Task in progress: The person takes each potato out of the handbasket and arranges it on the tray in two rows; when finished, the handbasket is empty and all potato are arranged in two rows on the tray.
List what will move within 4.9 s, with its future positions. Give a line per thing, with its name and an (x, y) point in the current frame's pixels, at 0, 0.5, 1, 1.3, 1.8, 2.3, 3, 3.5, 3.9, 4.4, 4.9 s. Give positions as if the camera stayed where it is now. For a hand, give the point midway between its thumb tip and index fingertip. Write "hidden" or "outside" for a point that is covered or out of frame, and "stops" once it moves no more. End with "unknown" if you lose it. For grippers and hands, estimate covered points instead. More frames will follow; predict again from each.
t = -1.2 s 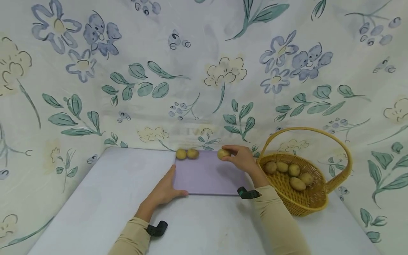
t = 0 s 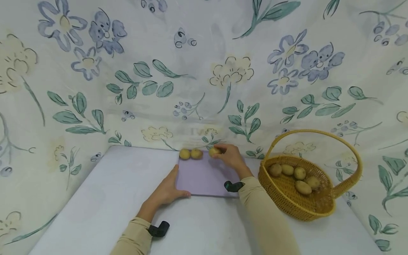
right hand: (209, 151) (206, 152) (204, 155) (203, 154) (202, 152) (201, 152) (203, 151) (212, 144) (222, 143) (242, 149) (268, 157)

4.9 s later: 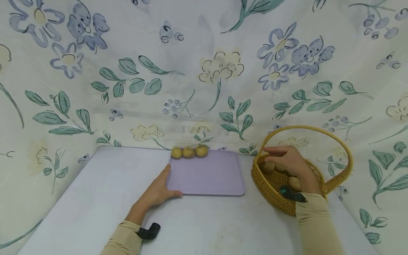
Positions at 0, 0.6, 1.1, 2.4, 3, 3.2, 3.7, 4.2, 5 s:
right hand: (260, 154) (267, 158) (265, 162) (263, 167) (263, 168) (263, 167) (263, 168) (264, 163) (269, 159)

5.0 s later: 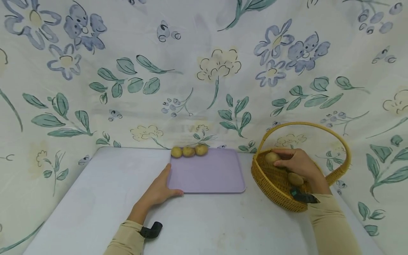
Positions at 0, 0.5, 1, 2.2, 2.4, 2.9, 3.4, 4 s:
small brownish potato: (272, 159) (265, 159) (256, 159) (233, 154) (231, 152) (227, 152) (221, 153) (218, 155)
right hand: (268, 156) (262, 157) (252, 157) (228, 153) (226, 152) (222, 151) (215, 152) (211, 154)

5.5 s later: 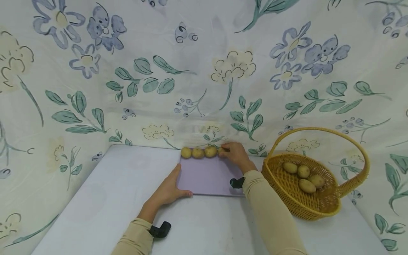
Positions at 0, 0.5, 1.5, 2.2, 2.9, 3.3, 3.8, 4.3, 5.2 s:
right hand: (216, 150) (217, 147) (218, 149) (227, 151) (260, 163) (285, 165) (293, 172) (297, 178) (297, 182)

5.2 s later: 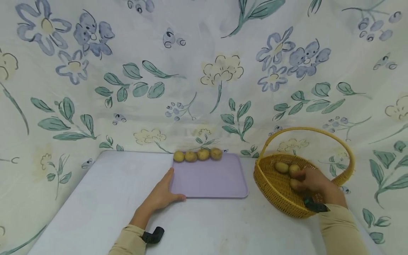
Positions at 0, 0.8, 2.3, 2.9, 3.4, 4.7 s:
oval yellow potato: (297, 185) (295, 187) (262, 168) (234, 168) (204, 168) (179, 165)
right hand: (288, 181) (286, 185) (257, 167) (228, 167) (197, 165) (173, 162)

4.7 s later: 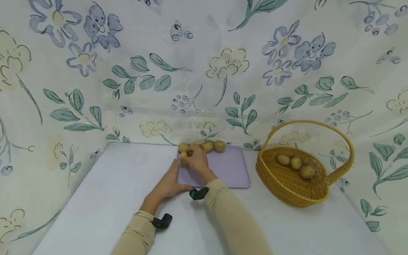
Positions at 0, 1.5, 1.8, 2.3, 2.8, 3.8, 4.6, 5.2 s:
right hand: (178, 154) (179, 155) (179, 155) (180, 154) (189, 150) (240, 148) (284, 161) (293, 167)

